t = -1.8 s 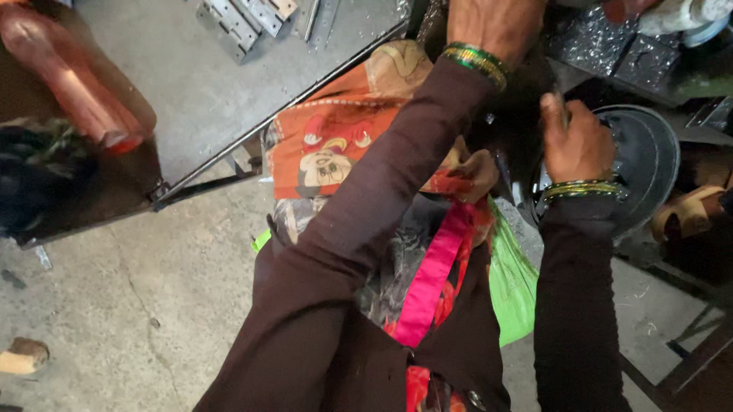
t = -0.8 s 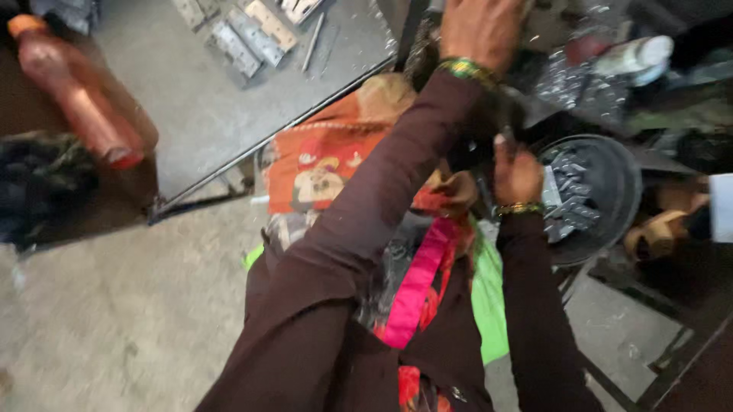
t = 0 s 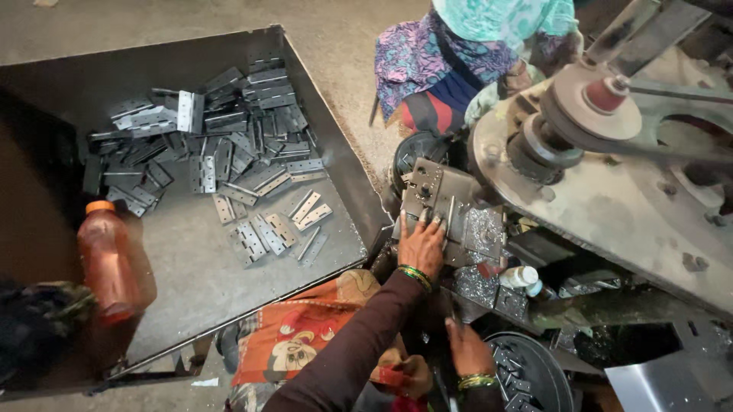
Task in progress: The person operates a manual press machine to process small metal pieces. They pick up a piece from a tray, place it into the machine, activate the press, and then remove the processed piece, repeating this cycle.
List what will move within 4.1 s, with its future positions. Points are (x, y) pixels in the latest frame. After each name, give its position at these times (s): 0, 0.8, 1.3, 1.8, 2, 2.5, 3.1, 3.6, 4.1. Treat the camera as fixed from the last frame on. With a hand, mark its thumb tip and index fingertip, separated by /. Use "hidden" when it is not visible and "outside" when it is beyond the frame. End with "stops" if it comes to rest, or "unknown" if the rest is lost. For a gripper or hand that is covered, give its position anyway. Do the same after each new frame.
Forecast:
left hand: (440, 242)/(443, 224) (440, 241)/(445, 222) (440, 243)/(445, 225) (441, 245)/(442, 228) (442, 245)/(443, 226) (443, 246)/(445, 231) (440, 245)/(444, 231) (443, 233)/(444, 227) (446, 221)/(447, 214)
right hand: (449, 320)/(455, 333) (449, 324)/(460, 328) (458, 315)/(469, 326) (456, 318)/(464, 330) (448, 323)/(455, 333) (457, 317)/(468, 326) (455, 320)/(465, 326) (461, 317)/(470, 328) (452, 321)/(457, 331)

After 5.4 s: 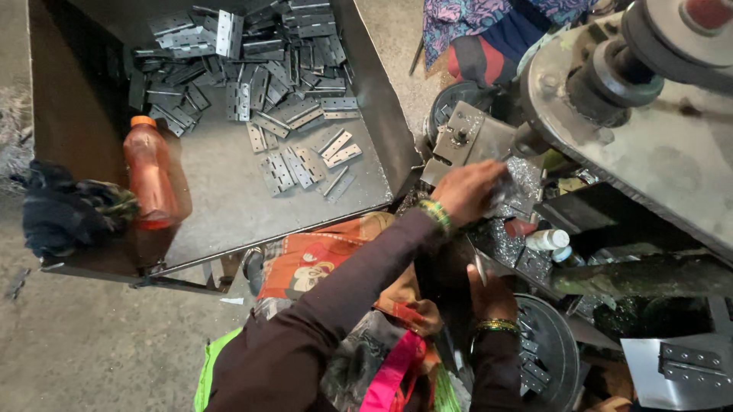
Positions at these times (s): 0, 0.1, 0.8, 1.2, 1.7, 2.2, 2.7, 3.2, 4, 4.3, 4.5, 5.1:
press lever handle: (480, 268) (481, 269) (481, 274) (479, 275) (466, 281) (464, 282) (462, 279) (468, 281) (478, 270) (482, 270) (483, 272) (477, 277)
steel hinge: (499, 189) (497, 166) (480, 176) (481, 175) (483, 172) (489, 162) (493, 152) (494, 148) (493, 149) (494, 151) (495, 143) (493, 144)
left hand: (486, 198)/(499, 174) (491, 183)/(493, 165) (477, 205)/(475, 171) (475, 203)/(475, 175) (468, 197)/(475, 176) (474, 187)/(479, 171) (479, 176)/(484, 162) (478, 171)/(481, 156) (480, 165)/(482, 160) (483, 176)/(482, 176) (485, 162)/(484, 164) (482, 173)/(483, 164)
right hand: (471, 269)/(482, 280) (472, 269)/(481, 281) (470, 272)/(482, 282) (470, 273)/(480, 285) (462, 279)/(461, 295) (456, 279)/(457, 292) (455, 281)/(458, 291) (465, 275)/(472, 287) (471, 274)/(480, 286) (475, 272)/(477, 282) (478, 269)/(483, 280) (472, 275)/(479, 290)

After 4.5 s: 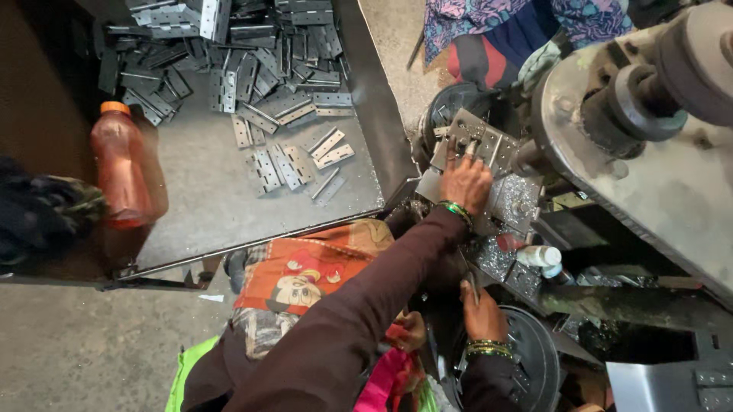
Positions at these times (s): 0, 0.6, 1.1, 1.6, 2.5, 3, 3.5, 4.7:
press lever handle: (472, 286) (466, 290) (451, 291) (477, 283) (479, 282) (468, 286) stops
small stack of steel hinges: (266, 171) (266, 171) (266, 171) (266, 171) (286, 210) (360, 201) (473, 202) (479, 185)
left hand: (481, 174)/(480, 176) (478, 186)/(479, 176) (474, 192)/(475, 185) (432, 227)/(451, 211) (271, 202)/(260, 191) (339, 212)/(358, 188) (466, 226)/(469, 199) (462, 211)/(471, 188)
right hand: (468, 284)/(471, 293) (462, 289)/(466, 302) (446, 293)/(447, 311) (467, 282)/(477, 291) (471, 281)/(481, 290) (461, 284)/(470, 294) (463, 283)/(472, 285) (462, 287)/(461, 299)

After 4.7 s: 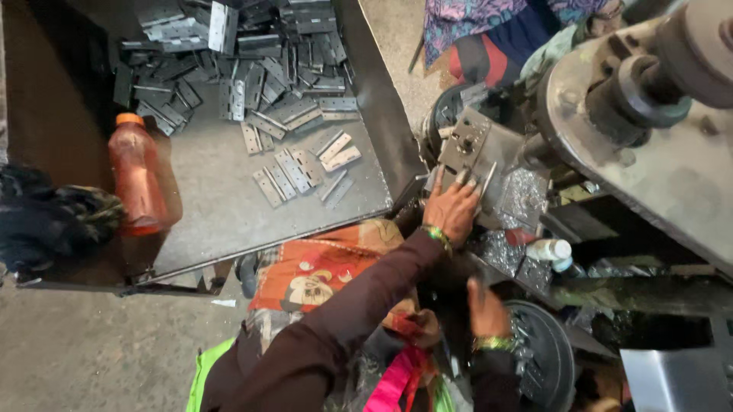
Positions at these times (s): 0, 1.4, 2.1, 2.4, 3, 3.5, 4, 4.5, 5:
press lever handle: (479, 283) (462, 293) (476, 280) (478, 286) (473, 285) (479, 283) (479, 279) (480, 282) (471, 287)
small stack of steel hinges: (487, 181) (497, 161) (497, 160) (498, 154) (499, 153) (497, 166) (497, 201) (482, 191) (489, 203)
left hand: (471, 207)/(479, 184) (480, 185)/(485, 173) (484, 183)/(489, 170) (487, 174)/(488, 168) (484, 175)/(489, 169) (493, 198)/(493, 159) (494, 211)/(510, 197) (478, 230)/(481, 200) (477, 226)/(473, 192)
right hand: (473, 283)/(473, 295) (459, 289)/(462, 300) (466, 280)/(467, 294) (470, 284)/(476, 291) (467, 285)/(471, 297) (473, 283)/(478, 289) (472, 278)/(475, 286) (473, 278)/(479, 287) (461, 288)/(470, 295)

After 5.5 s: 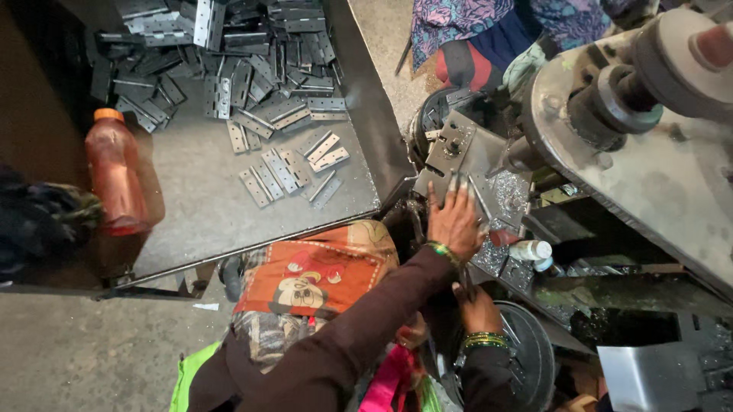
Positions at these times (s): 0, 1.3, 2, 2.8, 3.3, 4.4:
small stack of steel hinges: (478, 199) (481, 173) (479, 173) (482, 156) (483, 156) hidden
left hand: (480, 233)/(465, 194) (468, 201)/(473, 190) (465, 197)/(467, 190) (472, 175)/(474, 166) (469, 183)/(471, 173) (281, 182)/(265, 162)
right hand: (458, 287)/(468, 292) (448, 290)/(449, 305) (454, 280)/(456, 295) (458, 281)/(464, 290) (452, 287)/(460, 299) (464, 267)/(468, 280)

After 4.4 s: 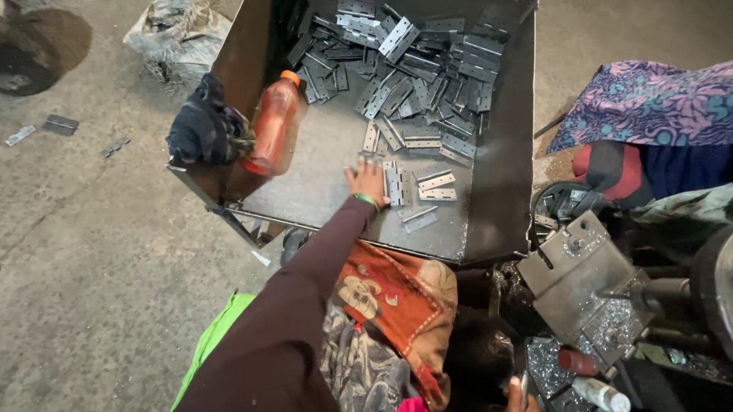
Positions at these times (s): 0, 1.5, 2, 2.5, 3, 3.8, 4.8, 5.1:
press lever handle: (523, 387) (514, 383) (513, 383) (513, 382) (512, 383) (492, 383) (508, 383) (500, 382)
pair of steel hinges: (373, 179) (486, 258) (538, 289) (545, 278) (540, 289) (582, 294) (592, 286) (593, 285)
left hand: (385, 192)/(382, 169) (444, 243)/(454, 231) (519, 292)/(509, 287) (507, 287)/(502, 283) (517, 291)/(510, 291) (556, 314)/(567, 286) (556, 302)/(571, 285) (557, 303)/(568, 291)
right hand: (515, 367)/(509, 382) (506, 377)/(509, 390) (506, 376)/(508, 391) (506, 374)/(510, 389) (504, 376)/(507, 386) (488, 379)/(490, 385) (502, 379)/(500, 396) (500, 375)/(487, 390)

